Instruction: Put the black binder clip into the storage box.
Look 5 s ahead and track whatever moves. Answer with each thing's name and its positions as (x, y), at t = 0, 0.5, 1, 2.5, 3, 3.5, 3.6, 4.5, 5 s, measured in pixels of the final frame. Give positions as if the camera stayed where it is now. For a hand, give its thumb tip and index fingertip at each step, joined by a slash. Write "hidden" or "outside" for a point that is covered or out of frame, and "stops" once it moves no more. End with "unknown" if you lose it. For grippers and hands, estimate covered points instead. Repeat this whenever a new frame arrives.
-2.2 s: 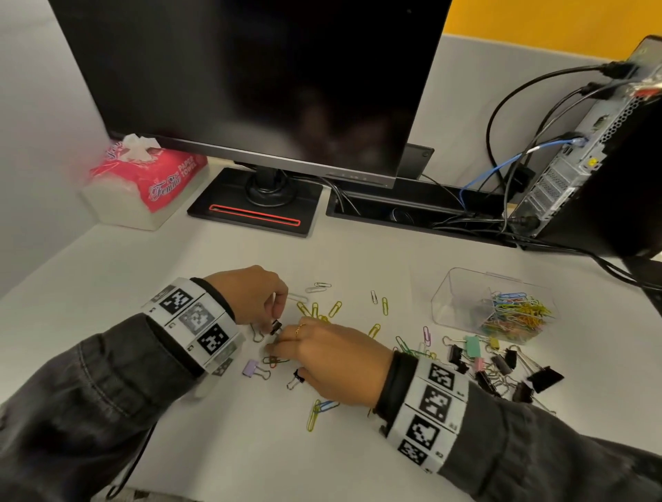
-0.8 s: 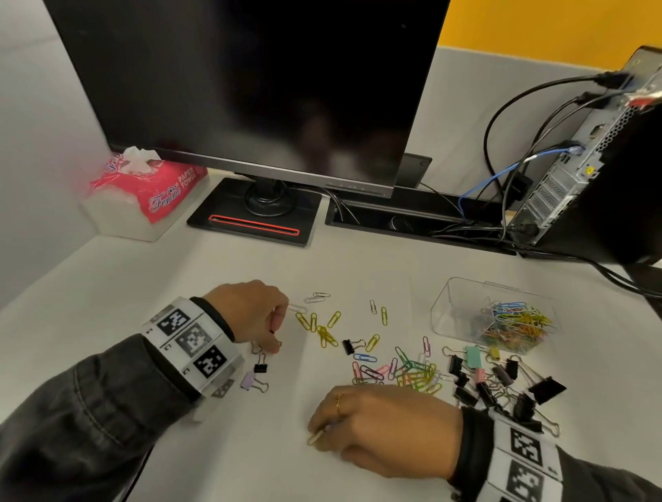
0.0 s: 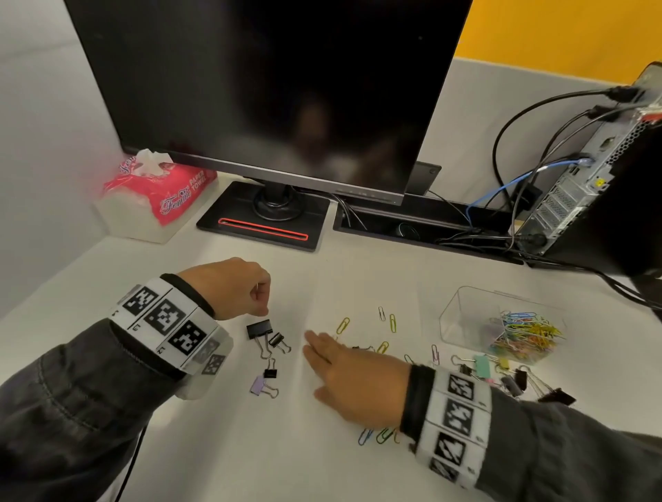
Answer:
clear plastic storage box: (502, 325) (502, 325) (502, 325) (502, 325) (502, 325) (502, 325) (503, 326) (417, 311) (417, 311)
bunch of colored paper clips: (395, 409) (395, 409) (395, 409) (413, 398) (414, 409) (413, 408) (407, 413) (400, 401) (391, 403)
left hand: (269, 307)/(264, 307) (324, 340)/(341, 304) (344, 382)/(355, 331) (423, 415)/(431, 345) (442, 434)/(442, 383) (438, 425)/(428, 404) (441, 408)/(444, 365) (373, 354)/(368, 343) (369, 350)/(367, 339)
right hand: (321, 385)/(308, 341) (374, 360)/(354, 344) (369, 353)/(369, 341) (517, 383)/(517, 394) (505, 377)/(499, 370) (559, 363)/(569, 316) (548, 359)/(556, 316) (398, 424)/(402, 350) (392, 384)/(373, 367)

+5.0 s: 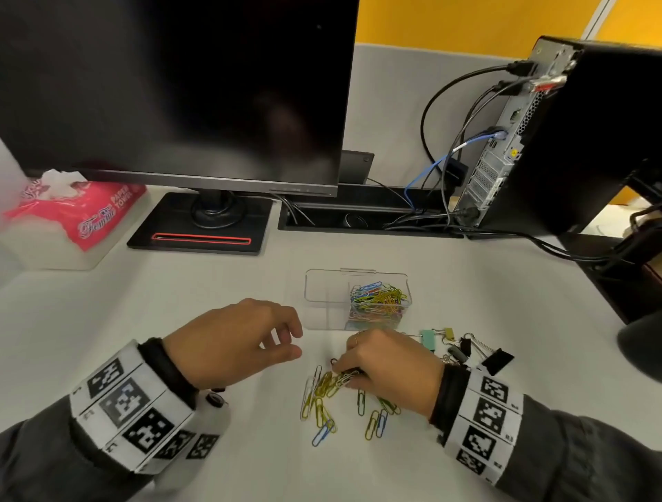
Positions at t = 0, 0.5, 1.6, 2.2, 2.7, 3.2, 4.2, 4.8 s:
bunch of colored paper clips: (341, 393) (350, 391) (350, 391) (355, 386) (369, 391) stops
left hand: (309, 346)/(309, 335) (308, 344)/(310, 333) (305, 410)/(294, 393) (340, 385)/(350, 372) (326, 374)/(337, 361) (327, 377)/(337, 363) (322, 374)/(324, 349) (317, 377)/(327, 345)
right hand: (342, 374)/(324, 361) (364, 297)/(361, 288) (387, 392)/(381, 362) (362, 373)/(357, 362) (371, 344)/(370, 343) (390, 277)/(386, 266) (409, 342)/(390, 345) (376, 366)/(371, 343)

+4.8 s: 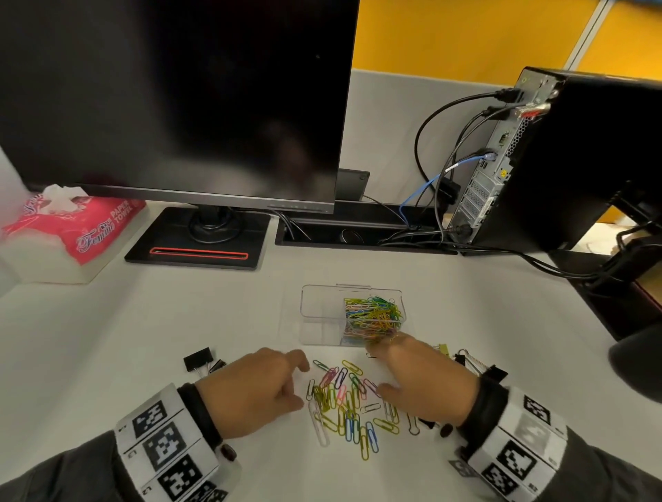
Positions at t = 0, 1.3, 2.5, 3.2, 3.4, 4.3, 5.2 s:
bunch of colored paper clips: (350, 402) (350, 402) (350, 402) (350, 402) (350, 402) (386, 304) (363, 313)
left hand: (313, 393)/(323, 360) (302, 391)/(324, 369) (358, 325)/(382, 298) (354, 324)/(382, 288) (333, 340)/(352, 309) (314, 320)/(322, 288) (311, 319)/(320, 286)
right hand: (371, 382)/(367, 359) (384, 296)/(376, 294) (399, 320)/(370, 305) (399, 335)/(388, 329) (374, 435)/(357, 371) (392, 305)/(389, 304) (397, 288)/(391, 294)

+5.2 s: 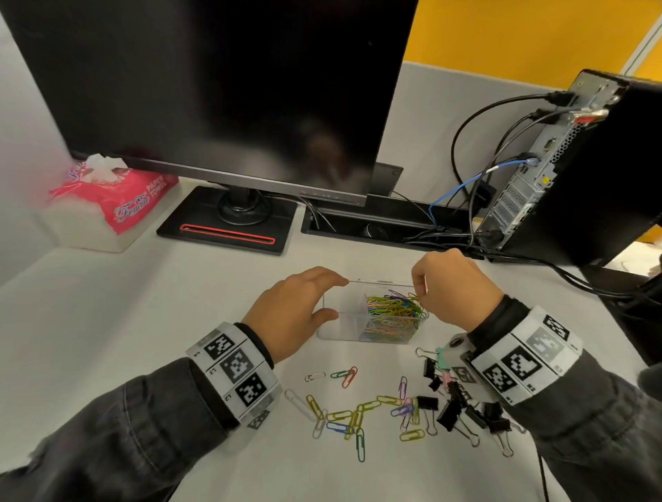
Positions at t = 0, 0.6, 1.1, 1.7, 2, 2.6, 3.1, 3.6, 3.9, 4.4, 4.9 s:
right hand: (427, 287)/(421, 293) (421, 294)/(408, 291) (400, 371)/(393, 357) (384, 388)/(386, 385) (404, 317)/(408, 322) (404, 287)/(399, 284) (406, 383)/(398, 367) (407, 421)/(409, 410) (408, 416)/(412, 410) (420, 301)/(425, 299) (403, 304)/(411, 307)

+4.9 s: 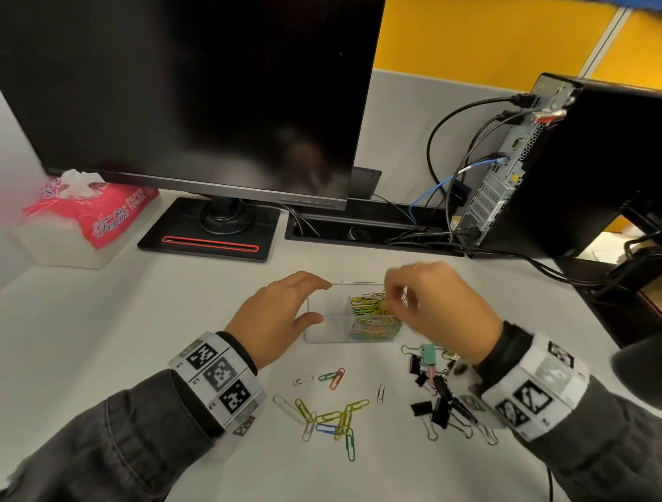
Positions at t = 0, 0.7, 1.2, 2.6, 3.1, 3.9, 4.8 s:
yellow paper clip: hidden hidden hidden hidden (371, 411) (371, 411) (359, 400)
left hand: (325, 312)/(333, 281) (320, 310)/(333, 277) (321, 309)/(333, 277) (320, 311)/(333, 279) (321, 312)/(333, 280) (331, 323)/(340, 288) (306, 419)/(347, 388)
right hand: (384, 303)/(392, 305) (400, 397)/(396, 400) (404, 306)/(390, 305) (331, 405)/(318, 381) (360, 353)/(360, 353) (397, 286)/(386, 287) (373, 389)/(371, 391)

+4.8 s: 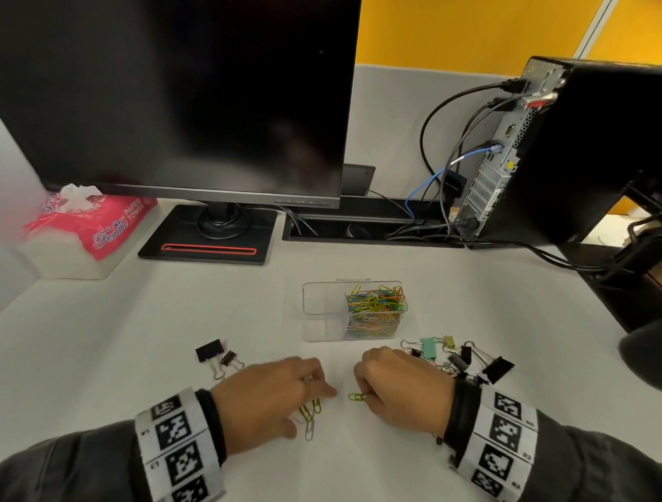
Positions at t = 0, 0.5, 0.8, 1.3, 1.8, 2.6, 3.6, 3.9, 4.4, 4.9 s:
large white paper clip: (309, 427) (309, 427) (309, 427) (309, 427) (309, 427) (311, 430) hidden hidden (371, 284) hidden
yellow paper clip: (358, 396) (361, 395) (361, 395) (361, 395) (361, 395) (361, 395) (365, 401) (385, 289) hidden hidden
left hand: (305, 418)/(345, 386) (313, 399)/(316, 394) (264, 436)/(291, 424) (374, 289)/(375, 291) (387, 283)/(385, 284) (320, 427)/(335, 408) (315, 383)/(308, 379) (298, 423)/(298, 413) (362, 290)/(365, 286) (380, 279)/(382, 270)
right hand: (372, 386)/(371, 388) (387, 294)/(384, 295) (410, 275)/(400, 272) (432, 290)/(425, 296) (434, 291)/(426, 297) (407, 377)/(396, 374) (371, 394)/(368, 393) (386, 290)/(381, 286) (391, 281)/(381, 279) (406, 286)/(402, 284)

